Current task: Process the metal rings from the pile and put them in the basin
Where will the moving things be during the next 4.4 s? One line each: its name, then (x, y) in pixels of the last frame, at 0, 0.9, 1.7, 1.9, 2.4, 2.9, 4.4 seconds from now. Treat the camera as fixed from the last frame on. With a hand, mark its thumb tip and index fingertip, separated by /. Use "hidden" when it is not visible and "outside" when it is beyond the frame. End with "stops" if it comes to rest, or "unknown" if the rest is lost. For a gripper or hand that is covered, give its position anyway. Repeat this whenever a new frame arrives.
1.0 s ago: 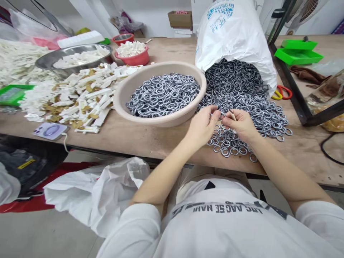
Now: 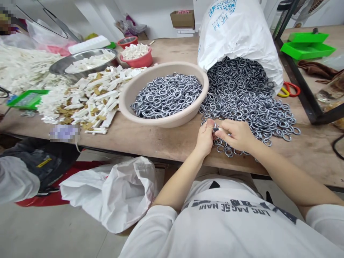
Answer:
small white-handled knife: (219, 129) (222, 122) (218, 127) (217, 129) (218, 118) (224, 114) (238, 113)
bunch of silver rings: (215, 128) (214, 124) (212, 127) (212, 127) (205, 125) (212, 123) (207, 140)
left hand: (212, 118)/(214, 129) (211, 117)/(214, 124) (208, 117)/(212, 128) (209, 117)/(212, 128) (201, 115)/(207, 117) (210, 117)/(210, 122) (208, 125)/(214, 129)
right hand: (216, 132)/(224, 136) (212, 126)/(220, 125) (214, 130)/(221, 132) (213, 133)/(219, 134) (214, 120)/(215, 114) (212, 118)/(218, 118) (228, 117)/(234, 122)

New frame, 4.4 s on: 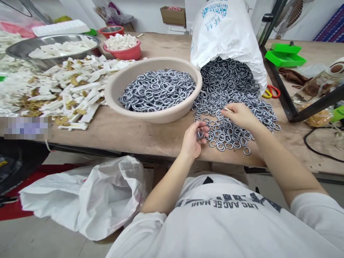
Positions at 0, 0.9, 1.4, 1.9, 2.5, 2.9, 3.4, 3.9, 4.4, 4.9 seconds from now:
small white-handled knife: (228, 110) (222, 136) (216, 121) (215, 120) (220, 126) (213, 133) (204, 121) (218, 129) (224, 122) (217, 137)
bunch of silver rings: (200, 134) (210, 142) (202, 145) (201, 127) (211, 137) (206, 138) (189, 143) (207, 133) (212, 136) (211, 139)
left hand: (202, 119)/(207, 124) (212, 127)/(210, 140) (208, 134)/(209, 145) (203, 125)/(205, 126) (214, 129)/(211, 138) (210, 129)/(207, 136) (192, 134)/(195, 130) (210, 127)/(209, 133) (213, 125)/(212, 135) (213, 127)/(212, 136)
right hand: (220, 113)/(225, 118) (215, 136)/(218, 141) (214, 123)/(216, 124) (208, 122)/(213, 128) (212, 124)/(212, 128) (210, 136)/(218, 141) (202, 123)/(203, 120) (206, 134)/(213, 132) (217, 126)/(216, 130) (214, 140)/(222, 144)

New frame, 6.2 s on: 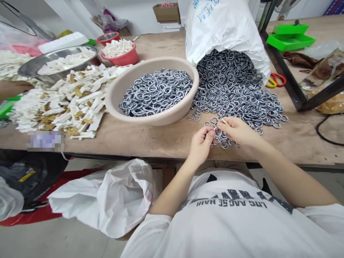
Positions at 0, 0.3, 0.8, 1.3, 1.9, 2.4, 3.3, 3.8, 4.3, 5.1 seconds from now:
small white-handled knife: (225, 122) (221, 128) (218, 138) (213, 139) (194, 120) (215, 123) (202, 127) (196, 115) (220, 126) (217, 119)
bunch of silver rings: (213, 135) (214, 141) (210, 141) (205, 145) (185, 145) (208, 137) (197, 150) (183, 145) (211, 139) (214, 155)
left hand: (215, 130)/(216, 133) (214, 128)/(217, 138) (210, 128)/(212, 139) (206, 131)/(207, 141) (185, 138)/(188, 132) (207, 129)/(211, 138) (199, 137)/(201, 149) (181, 132)/(187, 132) (210, 130)/(212, 138) (211, 142)/(213, 150)
right hand: (215, 123)/(219, 131) (214, 130)/(215, 128) (214, 142)/(220, 143) (208, 142)/(216, 147) (193, 122)/(196, 119) (206, 127)/(210, 133) (199, 127)/(207, 134) (194, 120)/(197, 122) (214, 127)/(216, 134) (212, 124)/(220, 130)

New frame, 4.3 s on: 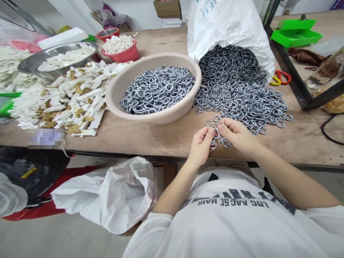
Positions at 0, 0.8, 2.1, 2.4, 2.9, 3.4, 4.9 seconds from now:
small white-handled knife: (223, 125) (220, 118) (226, 134) (222, 135) (212, 117) (224, 132) (220, 125)
bunch of silver rings: (214, 138) (217, 155) (217, 143) (215, 143) (194, 142) (214, 140) (198, 141)
left hand: (213, 130)/(215, 138) (214, 142)/(216, 150) (218, 128)/(218, 136) (217, 131)/(217, 140) (194, 130)/(198, 128) (215, 131)/(217, 134) (205, 137)/(205, 140)
right hand: (218, 126)/(219, 133) (215, 122)/(222, 129) (220, 135)/(227, 139) (218, 136)/(226, 142) (211, 117)/(218, 117) (218, 135)/(219, 136) (216, 129)/(219, 128)

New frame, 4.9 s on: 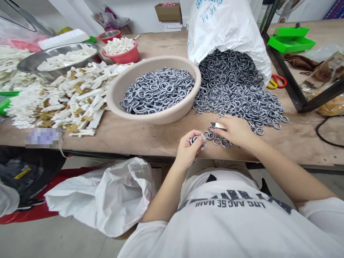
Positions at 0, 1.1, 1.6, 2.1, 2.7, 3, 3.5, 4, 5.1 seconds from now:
small white-handled knife: (219, 125) (221, 127) (221, 136) (207, 114) (206, 116) (220, 119) (225, 125) (217, 125) (212, 141)
bunch of silver rings: (198, 141) (212, 144) (211, 143) (151, 68) hidden hidden hidden hidden hidden
silver ring: hidden hidden hidden hidden (201, 122) (209, 124) (211, 127) (211, 134) (208, 136)
left hand: (204, 136)/(204, 140) (219, 132)/(217, 136) (218, 132)/(216, 136) (152, 65)/(159, 70) (166, 85)/(169, 84) (211, 129)/(213, 124) (211, 131)/(211, 128) (213, 135)/(206, 129) (203, 129)/(205, 133)
right hand: (215, 129)/(218, 128) (216, 129)/(216, 129) (218, 138)/(225, 141) (203, 117)/(208, 120) (202, 120)/(205, 123) (210, 123)/(212, 127) (211, 128)/(217, 131) (208, 128)/(212, 133) (208, 146)/(218, 147)

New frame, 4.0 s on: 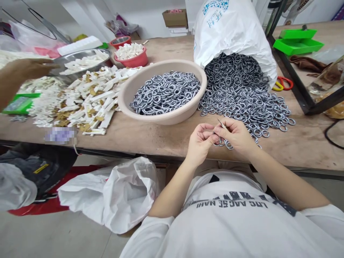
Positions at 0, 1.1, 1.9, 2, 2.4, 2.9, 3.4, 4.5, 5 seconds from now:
small white-handled knife: (223, 125) (218, 141) (222, 136) (220, 137) (230, 129) (231, 130) (239, 125) (233, 130) (222, 127)
silver ring: (216, 134) (214, 136) (210, 135) (211, 135) (219, 133) (221, 141) (222, 133) (197, 129) (204, 143)
left hand: (218, 135)/(212, 129) (209, 129)/(211, 134) (202, 128)/(208, 133) (205, 128)/(209, 134) (214, 131)/(217, 127) (220, 135)/(221, 134) (222, 129)/(220, 134) (200, 134)/(198, 126) (203, 130)/(205, 135)
right hand: (214, 128)/(217, 133) (213, 146)/(223, 148) (212, 139)/(213, 134) (213, 137)/(214, 134) (218, 129)/(221, 127) (218, 133)/(221, 127) (227, 128)/(229, 125) (226, 132)/(229, 134) (213, 131)/(215, 131)

